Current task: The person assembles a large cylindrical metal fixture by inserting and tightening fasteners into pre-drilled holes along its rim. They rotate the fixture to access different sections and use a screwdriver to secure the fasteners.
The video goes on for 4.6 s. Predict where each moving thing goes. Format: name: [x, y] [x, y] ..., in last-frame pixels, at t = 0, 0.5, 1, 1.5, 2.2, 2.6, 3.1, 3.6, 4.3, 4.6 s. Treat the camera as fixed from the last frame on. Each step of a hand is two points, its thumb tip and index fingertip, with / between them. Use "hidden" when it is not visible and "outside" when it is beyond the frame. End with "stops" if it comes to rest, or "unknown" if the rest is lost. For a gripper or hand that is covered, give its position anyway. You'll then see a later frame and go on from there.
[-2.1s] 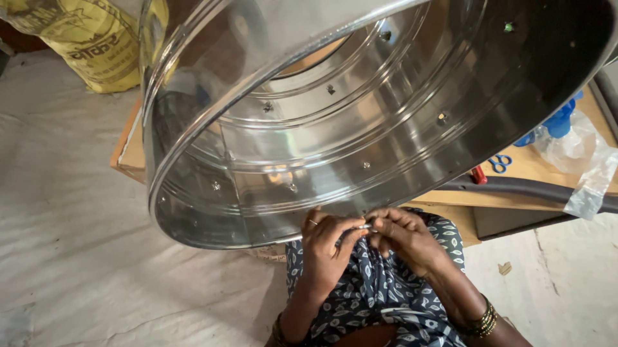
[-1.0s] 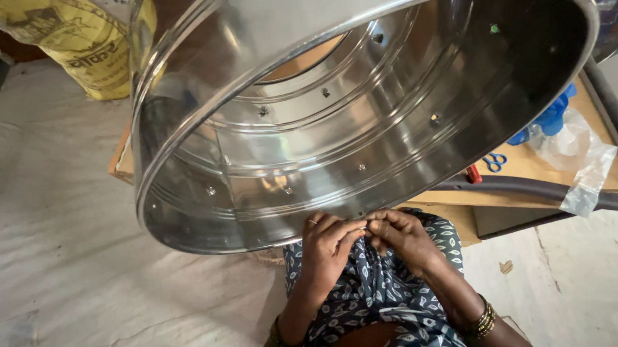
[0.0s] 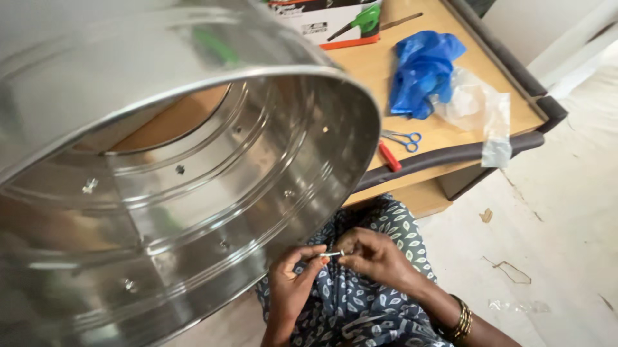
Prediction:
large steel cylinder drum: [174, 149] [174, 149] [174, 149] [174, 149] [174, 149] [174, 149] [174, 149] [174, 149] [174, 149] [179, 127]
metal eye bolt: [328, 254] [325, 246] [316, 247] [324, 248] [323, 237] [309, 254] [300, 259] [220, 299] outside outside
flat metal washer: hidden hidden hidden [422, 117] [385, 178] [329, 233] [302, 259] [227, 296] outside outside
left hand: [322, 257]/[321, 246] [318, 249]/[317, 240] [310, 248]/[309, 240] [318, 251]/[316, 242] [320, 244]/[314, 233] [315, 261]/[292, 248] [302, 270]/[290, 252] [224, 304]/[206, 292] outside outside
right hand: [343, 260]/[341, 252] [423, 135]/[421, 144] [428, 95]/[432, 96] [427, 115]/[425, 120] [398, 179]/[399, 186] [349, 236]/[347, 230] [318, 265]/[316, 255] [316, 264]/[310, 250] [380, 102]/[384, 82] [320, 34]/outside

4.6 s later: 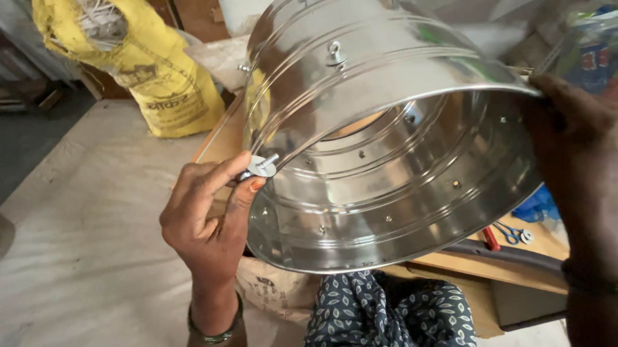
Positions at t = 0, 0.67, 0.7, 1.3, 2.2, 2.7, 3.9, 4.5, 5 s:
large steel cylinder drum: [396, 125] [388, 133] [388, 131] [399, 114] [412, 111] [393, 116] [395, 137] [408, 126] [410, 134]
metal eye bolt: [262, 165] [453, 38] [456, 37] hidden hidden outside [242, 125] [258, 127] [378, 70]
flat metal washer: [261, 167] [454, 46] [456, 44] hidden hidden [363, 6] [243, 125] [261, 127] [382, 78]
left hand: [258, 173]/[240, 153] [449, 37]/[464, 19] [449, 37]/[461, 24] [444, 39]/[450, 30] [427, 29]/[436, 19] [361, 8]/outside [237, 130]/[230, 116] [252, 132]/[248, 111] [374, 78]/[388, 62]
right hand: [529, 109]/[540, 84] [486, 139]/[495, 102] [485, 138]/[495, 100] [458, 183]/[467, 143] [447, 211]/[448, 173] [496, 223]/[515, 190] [553, 224]/[566, 185] [368, 188]/[368, 162] [359, 159]/[364, 138]

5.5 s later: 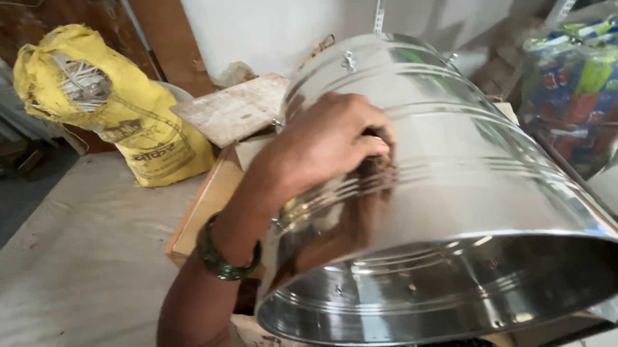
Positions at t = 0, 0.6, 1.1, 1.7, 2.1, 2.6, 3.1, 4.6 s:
metal eye bolt: [377, 138] [337, 123] [350, 132] [349, 127] [350, 118] [368, 120] [363, 118] [362, 120]
flat metal washer: [374, 142] [344, 132] [355, 140] [350, 132] hidden hidden hidden hidden
left hand: [386, 147]/[391, 145] [343, 130]/[342, 109] [351, 113]/[348, 117] [351, 116]/[346, 115] [355, 121]/[347, 121] [376, 122]/[365, 122] stops
right hand: [461, 218]/[469, 189] [559, 296]/[570, 269] [388, 325]/[389, 326] [389, 204]/[380, 190] [393, 154]/[386, 144] [390, 156]/[380, 148] [375, 160]/[365, 154] [373, 168]/[361, 170]

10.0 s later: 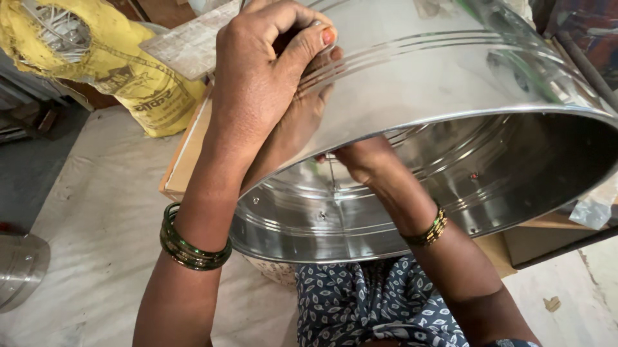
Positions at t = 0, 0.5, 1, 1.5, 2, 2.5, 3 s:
metal eye bolt: [318, 24] [320, 22] [326, 18] [331, 17] [332, 37] [334, 36] [342, 30]
left hand: [329, 27]/[326, 30] [331, 27]/[330, 30] [339, 22]/[336, 30] [342, 16]/[336, 28] [335, 15]/[318, 42] [342, 13]/[320, 38] [346, 4]/[338, 18]
right hand: [331, 114]/[323, 111] [352, 100]/[336, 94] [350, 100]/[336, 92] [350, 96]/[338, 86] [368, 81]/[350, 75] [369, 81]/[351, 74] [374, 79]/[356, 72]

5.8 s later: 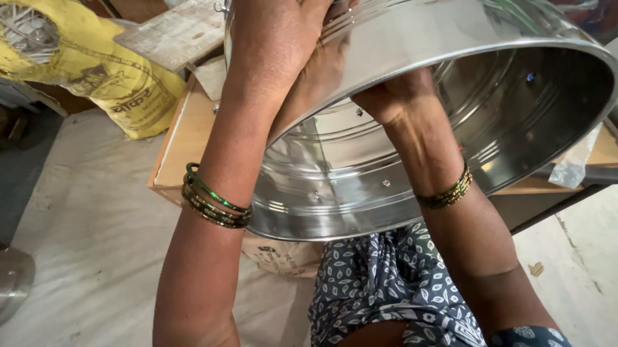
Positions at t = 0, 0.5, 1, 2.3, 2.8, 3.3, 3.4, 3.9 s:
large steel cylinder drum: [410, 92] [410, 92] [410, 92] [410, 92] [410, 92] [410, 92] [410, 92] [368, 114]
right hand: [388, 11]/[354, 7] [384, 18]/[355, 9] [389, 24]/[362, 14] [368, 9]/[344, 30] [342, 32]/[340, 33] [348, 33]/[348, 26] [362, 33]/[353, 26] [454, 204]/[445, 202]

